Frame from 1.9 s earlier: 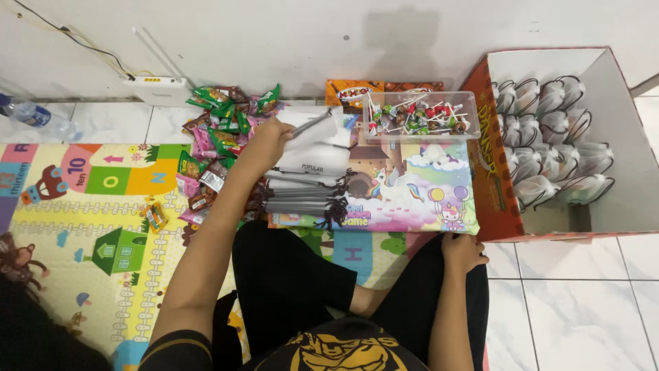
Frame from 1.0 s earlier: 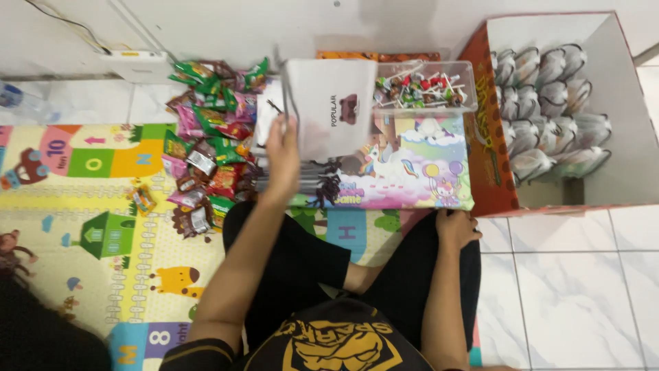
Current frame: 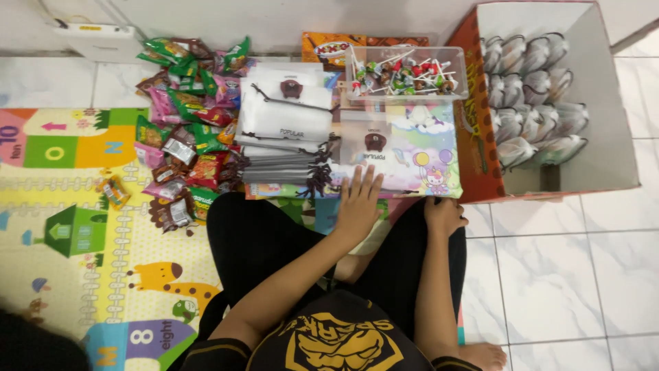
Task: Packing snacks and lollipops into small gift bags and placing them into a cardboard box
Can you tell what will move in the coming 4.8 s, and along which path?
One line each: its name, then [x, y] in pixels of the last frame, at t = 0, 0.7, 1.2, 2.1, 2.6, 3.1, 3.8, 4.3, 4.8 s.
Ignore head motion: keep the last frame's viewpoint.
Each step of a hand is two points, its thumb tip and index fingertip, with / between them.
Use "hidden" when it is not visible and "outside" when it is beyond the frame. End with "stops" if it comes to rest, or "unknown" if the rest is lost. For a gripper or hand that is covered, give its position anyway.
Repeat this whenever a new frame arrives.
green Garuda snack packet: [203, 201] [203, 201] [203, 201] [198, 199] [290, 214] [330, 224] [360, 234] [399, 237] [396, 212]
left hand: [380, 213]/[381, 175] [242, 222]/[248, 214] [216, 205]/[192, 189] [194, 200]/[187, 202] [286, 213]/[279, 208] [334, 227]/[326, 217] [358, 253]/[353, 225] [370, 183]/[367, 181] [369, 187]/[364, 185]
right hand: [431, 196]/[442, 199] [434, 195]/[442, 198] [431, 194]/[445, 200] [421, 201]/[431, 195] [345, 239]/[335, 231] [345, 232]/[350, 211] [362, 239]/[362, 223] [410, 237]/[416, 208] [415, 211]/[423, 195]

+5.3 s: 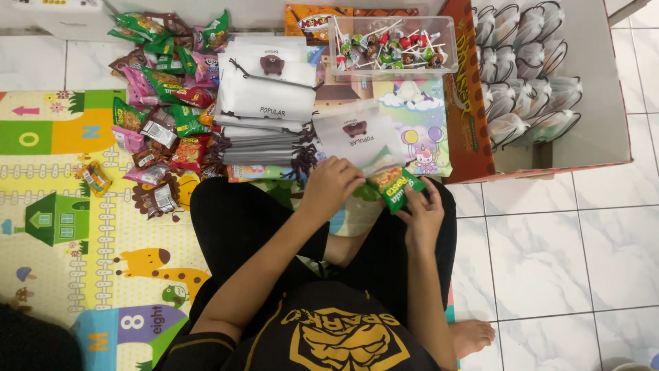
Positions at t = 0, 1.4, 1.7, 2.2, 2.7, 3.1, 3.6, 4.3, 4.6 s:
translucent drawstring gift bag with bear print: [358, 137] [362, 158] [365, 160] [368, 161] [370, 150] [373, 145] [376, 146] stops
green Garuda snack packet: [396, 185] [360, 140] [364, 143] [376, 137] [374, 132] [376, 131] [381, 131] stops
left hand: [364, 181]/[360, 178] [329, 172]/[320, 148] [326, 171]/[307, 142] [325, 174]/[307, 146] [375, 209]/[367, 192] [370, 201]/[369, 191] [362, 196]/[360, 194] [383, 156]/[380, 127] [383, 159]/[381, 126]
right hand: [407, 188]/[421, 178] [400, 180]/[383, 167] [407, 188]/[391, 172] [411, 182]/[396, 163] [406, 178]/[392, 162] [413, 172]/[395, 153] [411, 170]/[396, 152] [410, 170]/[397, 149] [426, 181]/[406, 161]

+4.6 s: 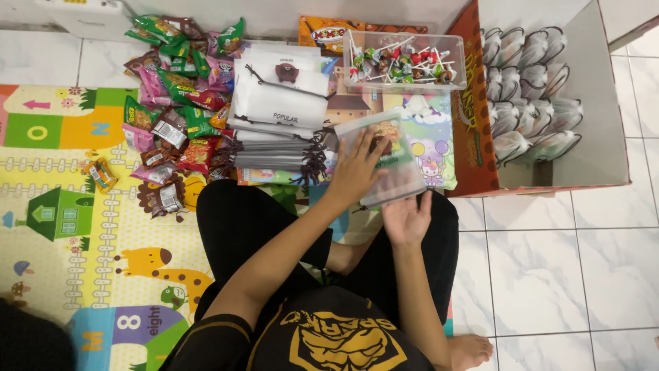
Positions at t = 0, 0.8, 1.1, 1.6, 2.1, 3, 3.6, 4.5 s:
translucent drawstring gift bag with bear print: [383, 160] [385, 161] [384, 161] [382, 163] [380, 159] [365, 157] stops
brown Hello Panda snack packet: [166, 199] [166, 199] [166, 199] [166, 199] [166, 199] [166, 199] [163, 198] [237, 194]
left hand: [388, 169]/[388, 136] [387, 118]/[389, 112] [394, 114]/[392, 113] [407, 152]/[401, 122] [355, 201]/[357, 187] [321, 215]/[326, 201] [178, 180]/[172, 176] [230, 195]/[234, 200]
right hand: [430, 192]/[411, 171] [427, 185]/[417, 185] [425, 187]/[416, 186] [428, 177]/[407, 166] [424, 182]/[406, 170] [407, 207]/[396, 195] [337, 238]/[334, 233] [307, 230]/[298, 220]

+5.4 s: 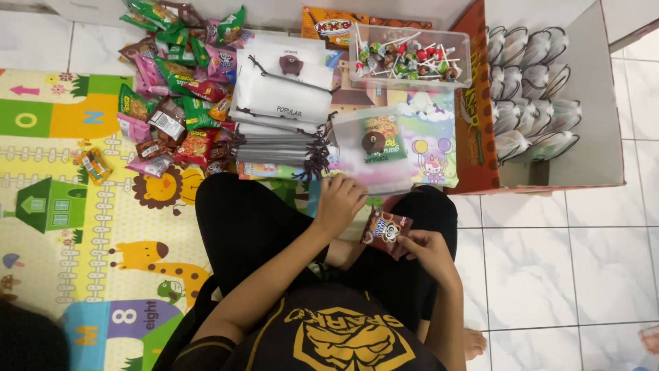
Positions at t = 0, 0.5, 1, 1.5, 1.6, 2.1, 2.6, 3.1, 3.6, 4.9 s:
translucent drawstring gift bag with bear print: [373, 150] [373, 149] [378, 151] [370, 149] [369, 150] [364, 153] [367, 157] [361, 163] [352, 164] [347, 164]
brown Hello Panda snack packet: [386, 231] [379, 227] [390, 197] [382, 168] [380, 165] [359, 140] [358, 143] [348, 147] [338, 149] [334, 144]
left hand: [368, 196]/[362, 193] [370, 193]/[366, 191] [377, 197]/[374, 194] [375, 199]/[374, 196] [375, 198]/[375, 196] [377, 200]/[377, 199] [383, 209]/[378, 209] [318, 159]/[315, 150] [345, 174]/[334, 148] [362, 213]/[358, 214]
right hand: [397, 240]/[395, 240] [389, 235]/[387, 234] [391, 200]/[390, 200] [374, 185]/[375, 178] [374, 171]/[379, 161] [364, 178]/[369, 163] [375, 185]/[377, 174] [393, 199]/[392, 189] [390, 209]/[387, 201] [386, 208]/[384, 204]

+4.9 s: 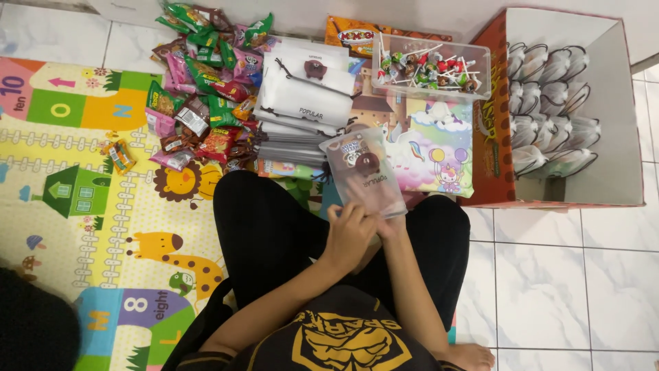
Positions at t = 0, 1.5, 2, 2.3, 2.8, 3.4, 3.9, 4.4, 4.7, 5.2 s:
translucent drawstring gift bag with bear print: [366, 173] [386, 163] stops
brown Hello Panda snack packet: [354, 154] [377, 147] stops
green lollipop: hidden hidden hidden hidden hidden hidden [490, 167] [408, 223] [411, 217] [419, 221]
left hand: [378, 222]/[374, 223] [277, 196]/[278, 184] [198, 177]/[197, 170] [236, 167]/[236, 160] [235, 161]/[237, 160] [237, 160]/[240, 160] [232, 177]/[232, 171] [386, 228]/[392, 208] [387, 214]/[388, 207] [393, 211]/[390, 206]
right hand: [401, 219]/[399, 215] [411, 181]/[399, 173] [453, 224]/[448, 217] [449, 218]/[446, 211] [412, 90]/[430, 87] [433, 73]/[444, 58] [489, 178]/[490, 178] [413, 230]/[416, 219] [417, 224]/[420, 214] [426, 226]/[428, 218]

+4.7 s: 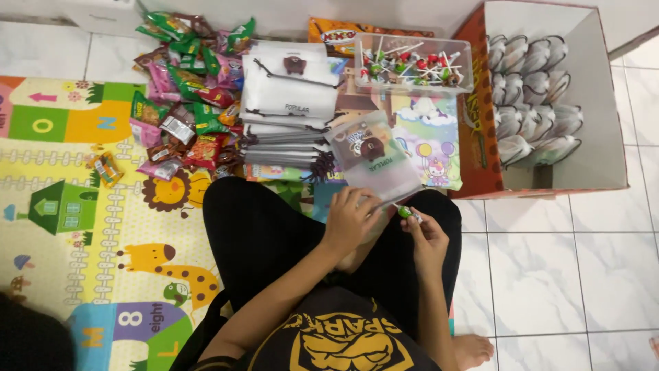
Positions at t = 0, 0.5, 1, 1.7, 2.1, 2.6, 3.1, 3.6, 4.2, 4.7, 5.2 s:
green lollipop: [404, 211] [411, 214] [410, 215] [397, 215] [394, 213] [407, 214] [389, 212] [388, 215] [390, 204] [393, 203] hidden
left hand: [379, 210]/[380, 202] [385, 206]/[381, 201] [380, 202]/[382, 199] [377, 199]/[379, 195] [377, 199]/[379, 196] [372, 192]/[376, 186] [378, 194]/[381, 190] [379, 202]/[381, 199] [376, 208]/[377, 205] [373, 206]/[375, 203] [374, 217]/[374, 213]
right hand: [410, 217]/[412, 207] [419, 219]/[420, 210] [416, 221]/[420, 211] [402, 220]/[405, 214] [398, 220]/[402, 213] [412, 219]/[415, 214] [391, 218]/[396, 216] [391, 210]/[393, 207] [400, 210]/[397, 204] [401, 213]/[398, 213] [395, 181]/[387, 173]

